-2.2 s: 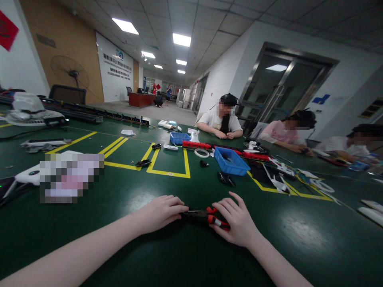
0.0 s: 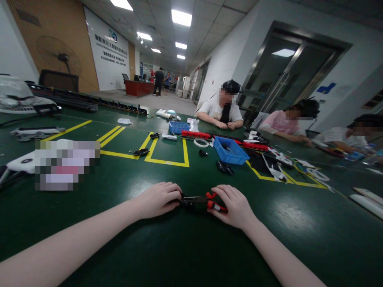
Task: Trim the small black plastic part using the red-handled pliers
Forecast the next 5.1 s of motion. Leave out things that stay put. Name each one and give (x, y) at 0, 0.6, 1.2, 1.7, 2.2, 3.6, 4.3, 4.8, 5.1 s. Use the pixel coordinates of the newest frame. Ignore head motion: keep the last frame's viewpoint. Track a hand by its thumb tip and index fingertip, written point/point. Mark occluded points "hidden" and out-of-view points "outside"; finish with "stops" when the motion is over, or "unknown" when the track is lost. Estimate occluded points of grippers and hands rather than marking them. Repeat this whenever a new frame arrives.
red-handled pliers: (206, 203) (205, 203) (206, 203) (210, 183) (191, 160) (191, 170) stops
small black plastic part: (187, 205) (187, 205) (189, 205) (185, 185) (180, 163) (184, 174) stops
left hand: (177, 203)/(180, 202) (178, 204)/(184, 201) (180, 205)/(184, 204) (179, 186)/(184, 185) (175, 164)/(178, 165) (179, 174)/(185, 175) (179, 174)/(182, 175) stops
right hand: (210, 207)/(210, 190) (209, 207)/(210, 190) (211, 208)/(209, 188) (214, 185)/(210, 177) (189, 165)/(194, 159) (191, 166)/(193, 167) (191, 166)/(193, 169) (188, 168)/(192, 170) (188, 168)/(192, 170)

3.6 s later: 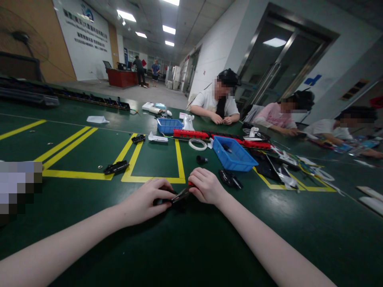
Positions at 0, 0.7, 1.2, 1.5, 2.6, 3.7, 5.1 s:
small black plastic part: (177, 202) (176, 198) (178, 197) (178, 197) (180, 191) (176, 193) (176, 191)
left hand: (170, 203)/(180, 202) (171, 202)/(176, 201) (169, 199)/(173, 199) (168, 199)/(175, 196) (168, 203)/(180, 195) (168, 198)/(181, 191) (168, 201)/(179, 190)

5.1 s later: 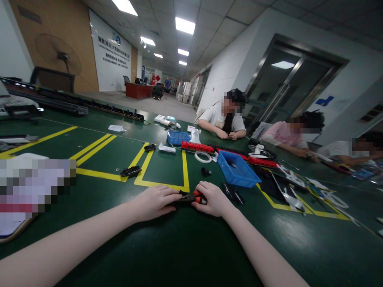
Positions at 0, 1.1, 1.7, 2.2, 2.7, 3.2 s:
right hand: (193, 203)/(197, 196) (193, 203)/(197, 195) (193, 203)/(196, 193) (195, 199)/(197, 191) (197, 196)/(198, 185) (195, 195)/(196, 185)

